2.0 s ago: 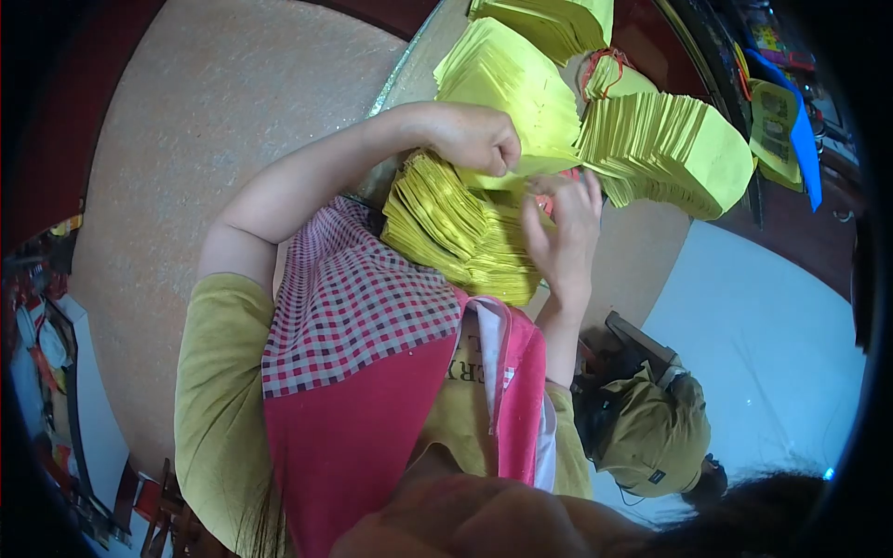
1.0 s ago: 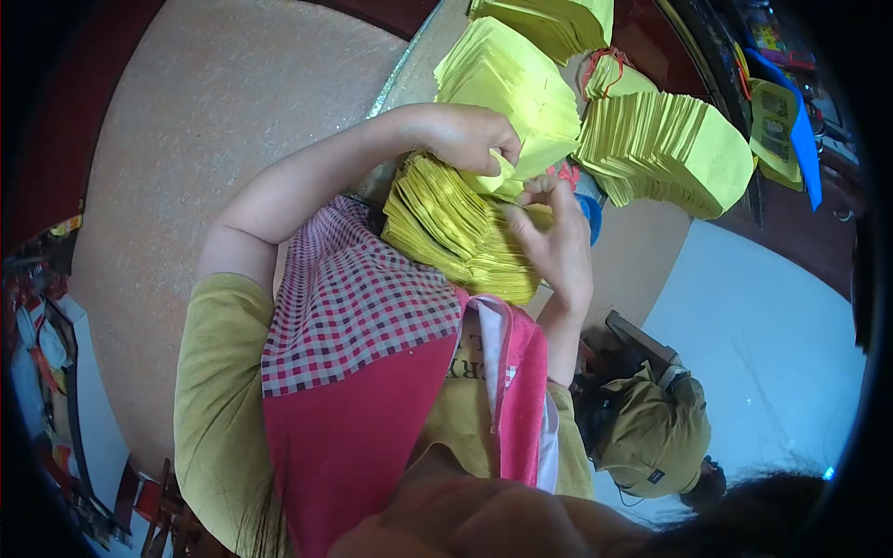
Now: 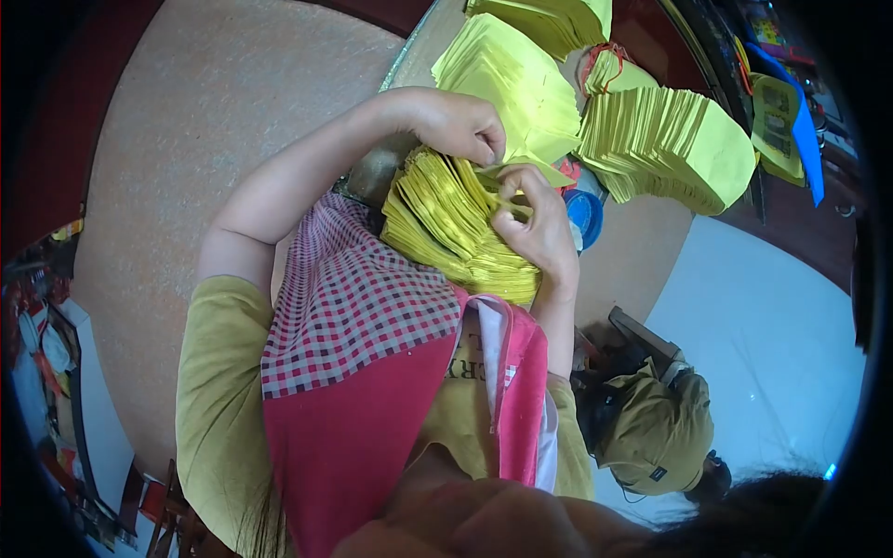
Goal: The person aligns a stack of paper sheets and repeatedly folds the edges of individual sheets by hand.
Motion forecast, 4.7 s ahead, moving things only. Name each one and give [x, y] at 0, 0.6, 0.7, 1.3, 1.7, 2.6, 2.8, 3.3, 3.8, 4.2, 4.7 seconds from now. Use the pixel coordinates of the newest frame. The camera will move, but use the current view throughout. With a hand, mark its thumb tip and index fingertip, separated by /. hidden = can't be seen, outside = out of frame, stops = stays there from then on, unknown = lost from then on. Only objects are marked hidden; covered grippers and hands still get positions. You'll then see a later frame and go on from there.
yellow paper sheet: [513, 169] [506, 168] [511, 166] [523, 146] hidden hidden hidden hidden hidden hidden hidden
yellow paper sheet: hidden hidden hidden hidden hidden [504, 183] [510, 164] [521, 158] hidden hidden hidden
left hand: [489, 167]/[488, 162] [490, 178]/[496, 165] [490, 171]/[498, 163] [530, 132]/[531, 121] [492, 172]/[495, 170] [495, 173]/[502, 168] [486, 170]/[498, 159] [507, 169]/[507, 168] [484, 185]/[490, 179] [494, 179]/[503, 174] [497, 185]/[497, 182]
right hand: [501, 209]/[507, 197] [509, 192]/[520, 183] [499, 206]/[512, 200] [498, 209]/[504, 195] [505, 193]/[515, 187] [507, 202]/[517, 189] [503, 204]/[508, 198] [514, 205]/[517, 195] [513, 195]/[520, 187] [504, 206]/[512, 197] [515, 182]/[530, 181]

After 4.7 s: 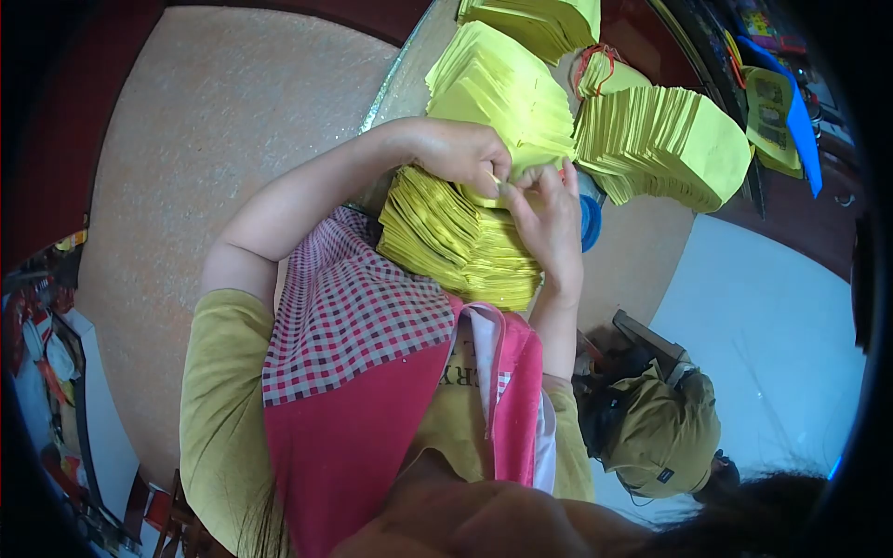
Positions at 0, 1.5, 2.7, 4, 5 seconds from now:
pile of flat yellow paper sheets: [501, 89] [514, 108] [502, 89] stops
yellow paper sheet: hidden hidden hidden [489, 180] [512, 167]
left hand: [491, 190]/[491, 187] [499, 163]/[519, 112] [456, 145]/[453, 156] [463, 150]/[467, 152] [499, 152]/[501, 153]
right hand: [508, 187]/[523, 185] [537, 193]/[595, 150] [551, 294]/[569, 288] [508, 231]/[509, 212] [517, 224]/[520, 213]

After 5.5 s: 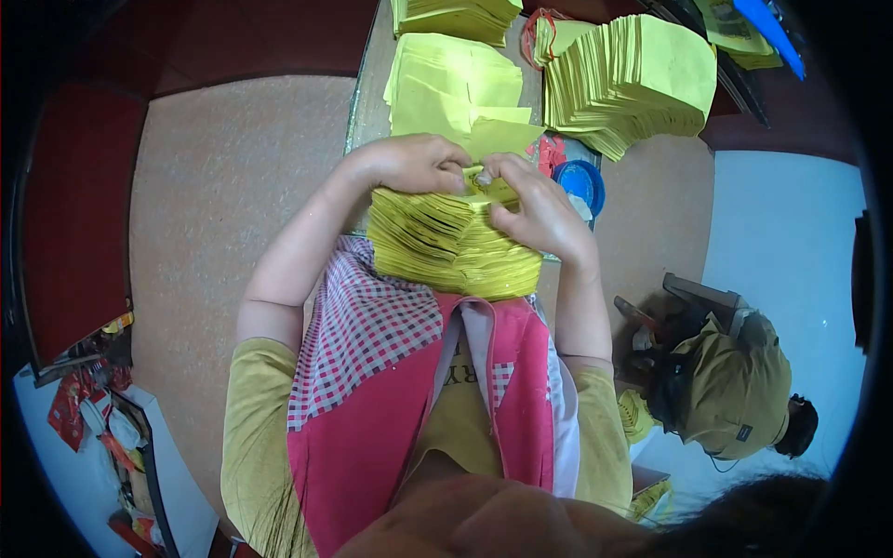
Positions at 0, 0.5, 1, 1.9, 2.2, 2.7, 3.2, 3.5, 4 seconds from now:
yellow paper sheet: hidden hidden hidden hidden [476, 185] [473, 144] hidden hidden hidden
left hand: [463, 193]/[466, 169] [474, 198]/[470, 175] [460, 181]/[461, 179] [457, 176]/[466, 170] [460, 188]/[462, 189] [464, 122]/[464, 116] [461, 176]/[466, 173] [461, 182]/[467, 169] [462, 185]/[458, 183]
right hand: [494, 204]/[494, 177] [491, 190]/[492, 175] [480, 189]/[497, 181] [480, 188]/[488, 177] [484, 179]/[499, 169] [479, 209]/[484, 188] [481, 197]/[487, 185] [480, 195]/[493, 174] [478, 170]/[489, 163]

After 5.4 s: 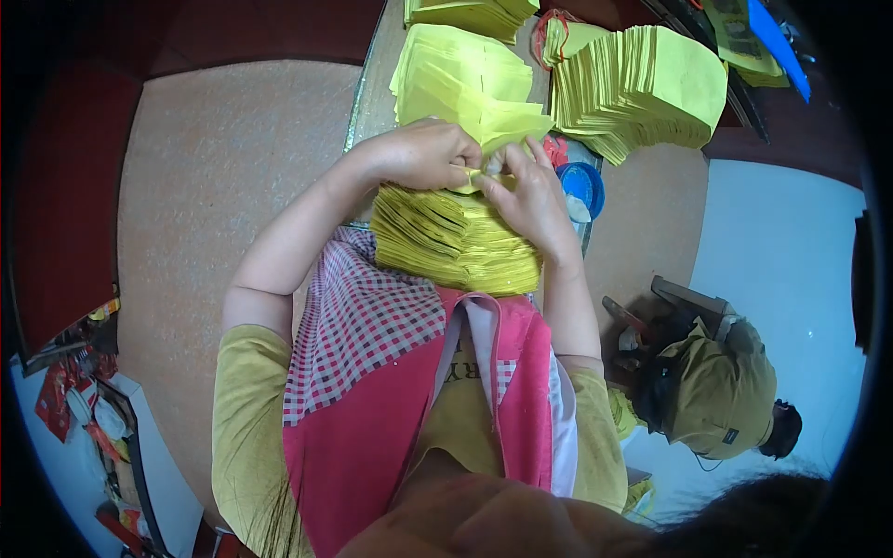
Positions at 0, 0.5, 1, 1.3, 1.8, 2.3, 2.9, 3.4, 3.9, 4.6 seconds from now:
yellow paper sheet: [474, 180] [495, 134] [489, 124] hidden hidden hidden hidden hidden hidden hidden
yellow paper sheet: hidden hidden [470, 177] [491, 149] hidden hidden hidden hidden hidden hidden
yellow paper sheet: hidden hidden hidden hidden [469, 174] [493, 152] hidden hidden hidden hidden
yellow paper sheet: hidden hidden hidden hidden hidden hidden hidden [482, 179] [473, 178] [482, 139]
left hand: [459, 173]/[461, 167] [477, 114]/[482, 103] [460, 178]/[462, 175] [465, 167]/[468, 166] [458, 174]/[464, 167] [470, 165]/[470, 166] [457, 178]/[467, 169] [472, 176]/[472, 165] [468, 177]/[463, 178] [482, 115]/[478, 109]
right hand: [483, 182]/[497, 175] [483, 208]/[482, 195] [488, 191]/[497, 185] [498, 189]/[500, 182] [480, 194]/[490, 185] [495, 189]/[498, 180] [477, 203]/[486, 194] [484, 192]/[496, 174] [483, 169]/[496, 161] [482, 203]/[482, 187]

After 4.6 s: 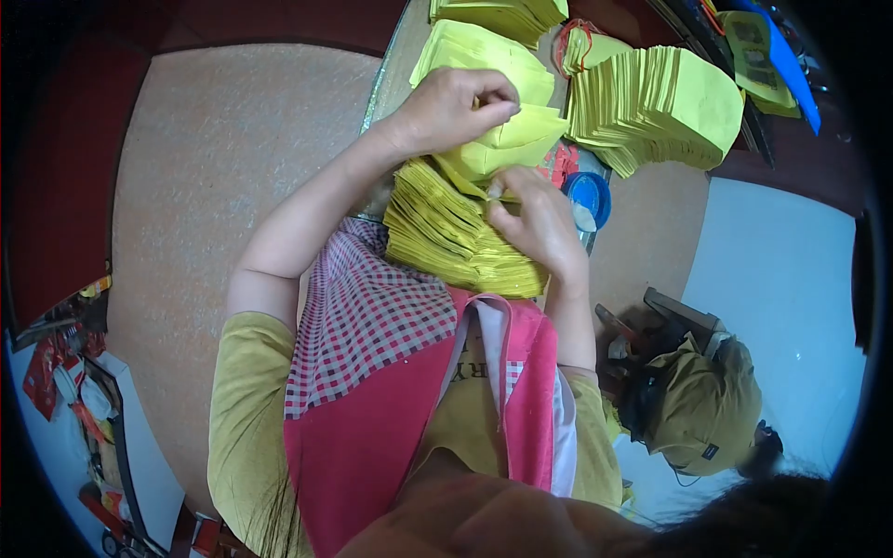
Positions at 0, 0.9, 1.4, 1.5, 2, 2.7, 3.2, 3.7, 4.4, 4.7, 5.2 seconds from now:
yellow paper sheet: hidden hidden [485, 172] [490, 169] [520, 147] hidden hidden hidden hidden hidden hidden
yellow paper sheet: hidden hidden hidden hidden hidden [494, 191] [523, 141] hidden hidden hidden hidden
left hand: [508, 120]/[503, 113] [494, 147]/[494, 144] [476, 169]/[478, 162] [478, 172]/[478, 167] [508, 127]/[513, 118] [483, 188]/[479, 186] [499, 143]/[502, 132] [484, 193]/[483, 189] [482, 181]/[488, 171] [480, 193]/[479, 186] [493, 171]/[487, 176]
right hand: [498, 206]/[499, 190] [498, 207]/[497, 198] [491, 208]/[498, 198] [498, 202]/[507, 198] [495, 214]/[494, 202] [506, 186]/[517, 181] [501, 209]/[507, 194] [504, 188]/[513, 178] [496, 205]/[505, 192] [501, 196]/[511, 187] [523, 180]/[533, 167]

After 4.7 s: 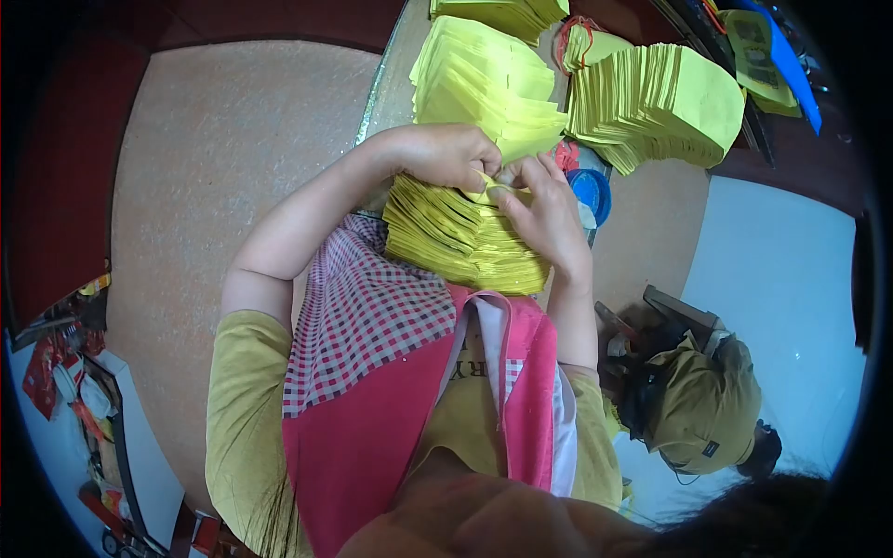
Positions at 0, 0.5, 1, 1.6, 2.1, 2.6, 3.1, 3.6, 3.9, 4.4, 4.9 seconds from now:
yellow paper sheet: hidden hidden hidden [489, 175] [512, 158] hidden hidden hidden hidden hidden hidden
yellow paper sheet: hidden hidden hidden hidden hidden [485, 177] [511, 158] hidden hidden hidden hidden
yellow paper sheet: hidden hidden hidden hidden hidden hidden hidden [496, 183] [491, 172] [516, 145] [517, 137]
left hand: [480, 189]/[479, 182] [493, 167]/[487, 173] [489, 183]/[485, 183] [473, 176]/[474, 174] [491, 164]/[491, 164] [477, 179]/[483, 170] [487, 173]/[485, 172] [474, 183]/[478, 174] [476, 179]/[476, 170] [506, 134]/[507, 128] [475, 178]/[478, 170]
right hand: [501, 193]/[511, 183] [523, 177]/[533, 164] [518, 180]/[527, 168] [496, 201]/[505, 192] [512, 199]/[515, 191] [498, 199]/[507, 190] [511, 199]/[520, 185] [490, 202]/[502, 179] [499, 199]/[508, 194] [493, 218]/[499, 204] [489, 215]/[495, 205]

